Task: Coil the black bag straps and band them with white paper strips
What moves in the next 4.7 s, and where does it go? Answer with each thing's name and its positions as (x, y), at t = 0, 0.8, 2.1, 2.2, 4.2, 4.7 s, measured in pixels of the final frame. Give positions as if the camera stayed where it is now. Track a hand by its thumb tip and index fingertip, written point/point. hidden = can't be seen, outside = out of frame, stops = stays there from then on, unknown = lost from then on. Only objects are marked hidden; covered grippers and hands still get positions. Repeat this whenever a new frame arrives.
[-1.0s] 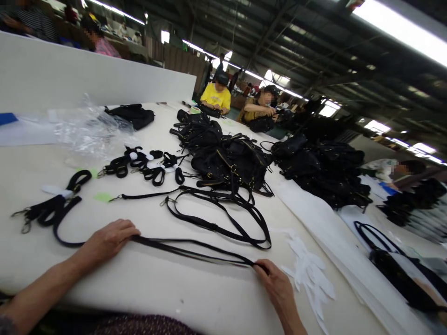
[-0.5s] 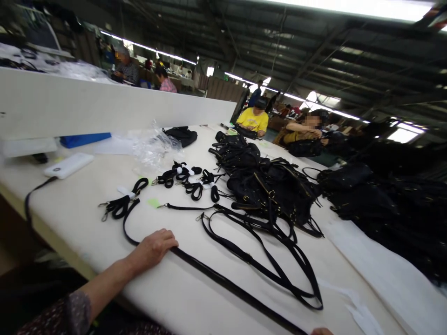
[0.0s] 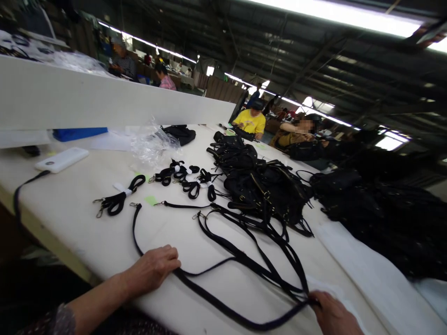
black bag strap with metal clasps: (206, 294) (197, 244) (224, 310) (221, 300) (195, 272) (196, 264)
left hand: (172, 259)/(174, 267) (136, 243)/(143, 239) (205, 274)/(200, 273) (205, 281)/(200, 280) unknown
right hand: (312, 299)/(306, 297) outside outside/(283, 315) outside/(282, 304) (270, 323)/(268, 305) outside/(227, 327)

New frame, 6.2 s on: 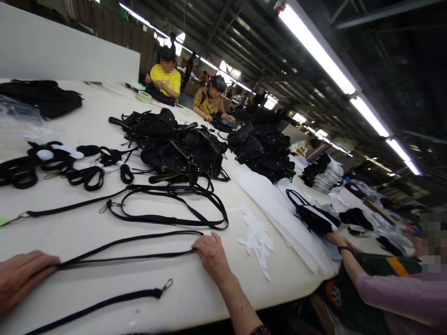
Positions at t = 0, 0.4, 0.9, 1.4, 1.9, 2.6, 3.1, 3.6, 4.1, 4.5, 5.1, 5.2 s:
black bag strap with metal clasps: (112, 260) (112, 254) (116, 246) (75, 230) (76, 230) (57, 232) (135, 257) (130, 255) (135, 281) (133, 286) (133, 294) (126, 298)
right hand: (198, 248)/(192, 247) (196, 243)/(194, 243) (192, 247)/(188, 246) (168, 261)/(165, 260) (172, 262)/(164, 265) (159, 271)/(153, 255) (190, 249)/(184, 243) (175, 255)/(169, 244) (158, 273)/(157, 273) (158, 267)/(161, 272) (161, 273)/(152, 273) (154, 281)/(142, 282)

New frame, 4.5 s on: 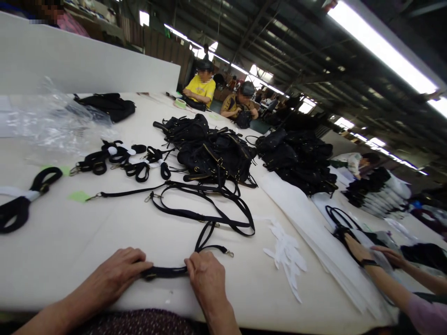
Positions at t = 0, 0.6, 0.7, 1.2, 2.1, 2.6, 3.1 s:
black bag strap with metal clasps: (170, 272) (169, 278) (165, 280) (149, 273) (155, 264) (142, 261) (143, 261)
left hand: (142, 269)/(155, 264) (138, 278)/(151, 272) (137, 277)/(149, 274) (136, 271)/(145, 275) (146, 266)/(155, 259) (120, 244)/(131, 228) (119, 254)/(138, 242)
right hand: (190, 260)/(192, 265) (192, 267)/(184, 264) (187, 272)/(177, 269) (168, 272)/(156, 267) (158, 275)/(160, 264) (161, 267)/(159, 263) (161, 268)/(160, 264)

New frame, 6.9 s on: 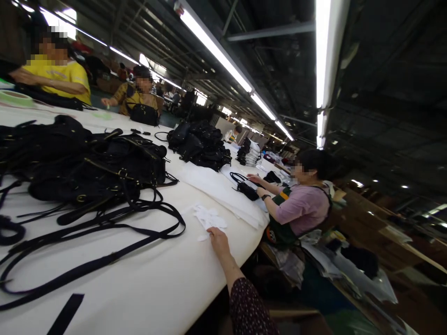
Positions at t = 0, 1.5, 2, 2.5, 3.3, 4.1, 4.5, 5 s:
white paper strip: (204, 236) (125, 265) (126, 266) (97, 276) hidden outside outside outside
right hand: (212, 233)/(207, 229) (144, 262)/(141, 266) (152, 257)/(143, 261) (116, 278)/(109, 281) unknown

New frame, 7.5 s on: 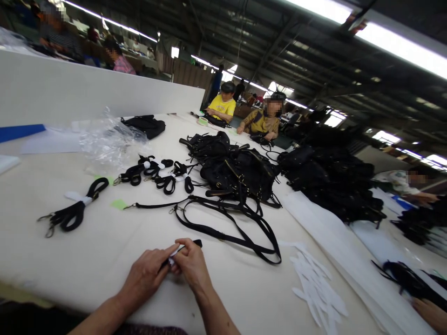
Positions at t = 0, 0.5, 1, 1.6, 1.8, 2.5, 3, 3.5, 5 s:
black bag strap with metal clasps: (173, 256) (172, 257) (169, 260) (171, 261) (170, 261) (172, 262) (173, 262) (175, 260) (166, 266)
white paper strip: (173, 256) (173, 255) (171, 262) (172, 263) (171, 262) (173, 265) (173, 266) (171, 269) (172, 272)
left hand: (167, 263)/(177, 247) (167, 263)/(175, 240) (164, 264)/(172, 239) (164, 264)/(174, 242) (164, 264)/(174, 243) (165, 265)/(173, 259) (164, 266)/(173, 260) (166, 266)/(172, 263) (167, 265)/(172, 264)
right hand: (174, 256)/(175, 243) (177, 248)/(174, 251) (172, 256)/(170, 255) (176, 263)/(169, 256) (175, 264)/(169, 255) (178, 263)/(177, 261) (180, 268)/(176, 260) (177, 267)/(175, 267) (179, 268)/(177, 266)

